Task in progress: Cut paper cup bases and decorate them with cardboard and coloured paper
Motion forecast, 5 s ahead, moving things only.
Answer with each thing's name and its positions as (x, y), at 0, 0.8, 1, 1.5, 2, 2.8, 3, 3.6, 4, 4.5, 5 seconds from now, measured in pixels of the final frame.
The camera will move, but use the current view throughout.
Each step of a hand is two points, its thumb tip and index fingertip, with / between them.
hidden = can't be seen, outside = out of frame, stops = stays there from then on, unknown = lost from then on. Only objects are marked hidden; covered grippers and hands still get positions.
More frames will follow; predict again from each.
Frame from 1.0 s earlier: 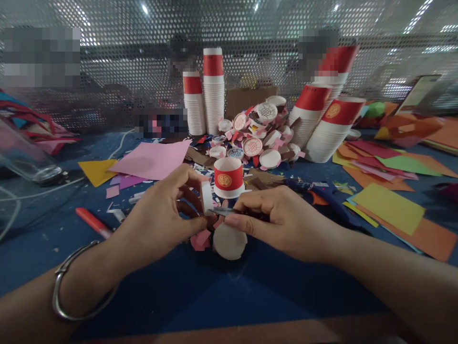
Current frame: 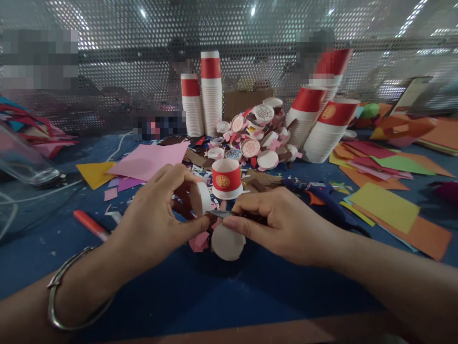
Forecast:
white paper cup base: (201, 199) (209, 204) (208, 204) (209, 201) (206, 230) (211, 234) (211, 235) (218, 236) (216, 230) (213, 235) (214, 236)
small dark red snips: (229, 214) (229, 206) (229, 206) (231, 202) (236, 200) (239, 204) (239, 203) (245, 201) (246, 200) (244, 202) (239, 192)
left hand: (208, 215)/(203, 193) (220, 222)/(218, 191) (216, 221)/(218, 188) (215, 215)/(222, 182) (228, 236)/(221, 242) (233, 231)/(229, 239) (232, 234)/(230, 239) (225, 242)/(235, 239) (224, 225)/(237, 225) (228, 221)/(229, 238) (227, 222)/(224, 242)
right hand: (221, 221)/(246, 235) (221, 218)/(245, 231) (221, 220)/(249, 232) (223, 213)/(250, 231) (217, 219)/(237, 220) (217, 225)/(231, 223) (218, 228)/(234, 226) (221, 220)/(239, 220) (221, 216)/(242, 216) (217, 222)/(230, 219) (220, 223)/(234, 218)

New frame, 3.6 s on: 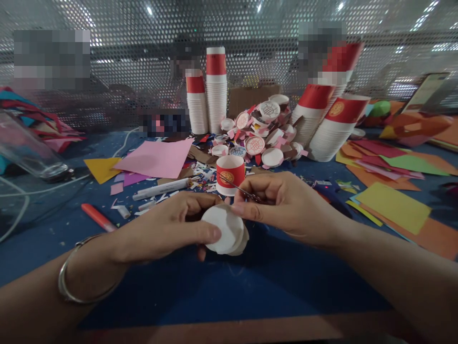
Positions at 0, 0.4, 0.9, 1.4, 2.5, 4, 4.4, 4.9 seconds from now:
white paper cup base: (222, 229) (221, 223) (217, 228) (218, 229) (215, 201) (214, 211) (212, 211) (219, 210)
small dark red snips: (250, 196) (251, 195) (249, 197) (244, 186) (240, 190) (241, 198) (248, 183) (249, 195)
left hand: (229, 235)/(239, 233) (229, 218)/(241, 219) (232, 215)/(233, 232) (232, 216)/(227, 236) (221, 198)/(230, 205) (225, 205)/(223, 215) (223, 203)/(222, 210) (226, 199)/(225, 204)
right hand: (225, 213)/(243, 215) (225, 209)/(246, 211) (221, 215)/(234, 214) (225, 216)/(238, 212) (227, 202)/(242, 210) (229, 205)/(254, 219) (230, 190)/(257, 205) (223, 207)/(236, 210)

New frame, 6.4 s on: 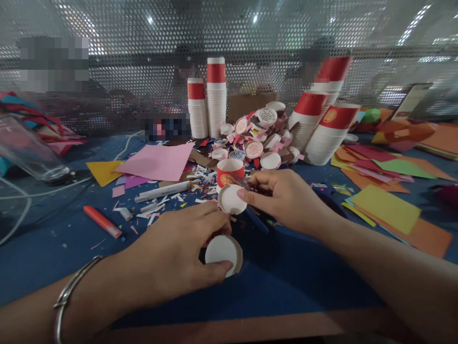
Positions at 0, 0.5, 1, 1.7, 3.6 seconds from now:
white paper cup base: (233, 199) (220, 209) stops
small dark red snips: (254, 187) (248, 170) (245, 168) (248, 180) (287, 149)
left hand: (224, 261)/(226, 242) (222, 223)/(225, 223) (216, 190)/(226, 175) (216, 185)/(219, 182) (209, 197)/(205, 201)
right hand: (238, 194)/(249, 201) (237, 178)/(243, 179) (237, 177)/(240, 171) (235, 187)/(236, 175) (272, 157)/(277, 155)

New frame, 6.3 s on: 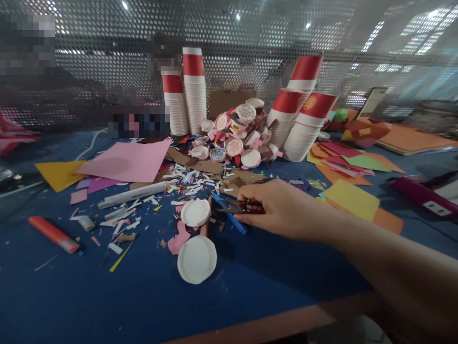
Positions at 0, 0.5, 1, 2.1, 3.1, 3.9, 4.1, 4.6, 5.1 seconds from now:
small dark red snips: (243, 207) (242, 210) (241, 209) (248, 205) (252, 214) (257, 214) (255, 220) (248, 224) (248, 224)
brown cardboard piece: hidden hidden hidden (147, 148) (165, 166) (172, 164) (168, 164) (165, 161) (197, 186)
right hand: (239, 216)/(253, 215) (238, 218)/(251, 218) (238, 218)/(248, 218) (242, 213)/(254, 213) (251, 218)/(259, 214) (249, 222)/(264, 220) (251, 229)/(263, 225) (247, 219)/(258, 218) (225, 196)/(226, 184)

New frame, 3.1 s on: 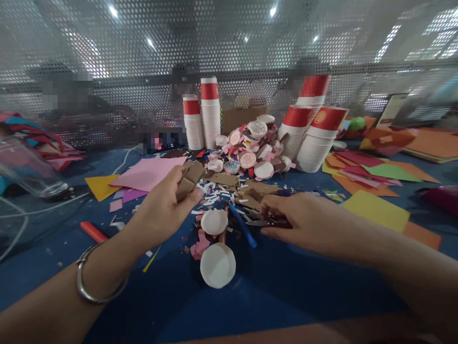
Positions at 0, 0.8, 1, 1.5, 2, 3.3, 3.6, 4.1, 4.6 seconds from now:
small dark red snips: (268, 222) (274, 222) (272, 228) (265, 231) (265, 231) hidden hidden hidden hidden
brown cardboard piece: (190, 179) (196, 177) (192, 177) (189, 175) (217, 196) (238, 223) (238, 222) (237, 208) (233, 213)
left hand: (202, 190)/(195, 184) (202, 184)/(195, 201) (201, 184)/(195, 194) (204, 181)/(193, 182) (225, 203)/(220, 210) (240, 205)/(220, 230) (241, 204)/(221, 232) (237, 198)/(223, 224) (241, 221)/(227, 235)
right hand: (268, 226)/(275, 223) (266, 230)/(281, 229) (268, 237)/(281, 234) (264, 227)/(275, 226) (243, 205)/(243, 194) (237, 214)/(266, 232) (240, 216)/(252, 235) (234, 221)/(253, 225) (235, 242)/(258, 239)

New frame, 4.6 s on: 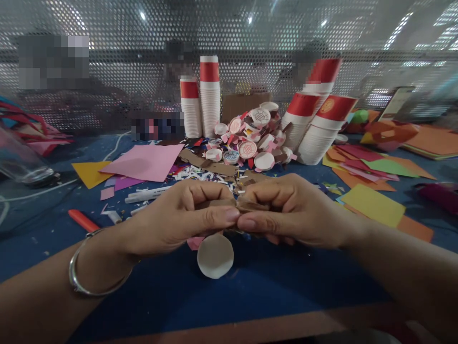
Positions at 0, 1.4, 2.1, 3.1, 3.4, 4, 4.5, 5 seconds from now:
brown cardboard piece: (233, 204) (214, 193) (228, 214) (241, 225) (237, 216) (239, 214) (249, 206) (255, 185)
left hand: (242, 213)/(225, 227) (220, 201)/(226, 169) (237, 215)/(228, 222) (252, 218)/(239, 235) (248, 208)/(237, 225) (243, 224)/(234, 228) (243, 206)/(234, 238) (209, 173)/(208, 189)
right hand: (235, 235)/(259, 232) (243, 182)/(241, 179) (231, 216)/(243, 226) (241, 236)/(264, 251) (237, 218)/(255, 235) (234, 234)/(241, 240) (239, 223)/(259, 238) (253, 174)/(265, 192)

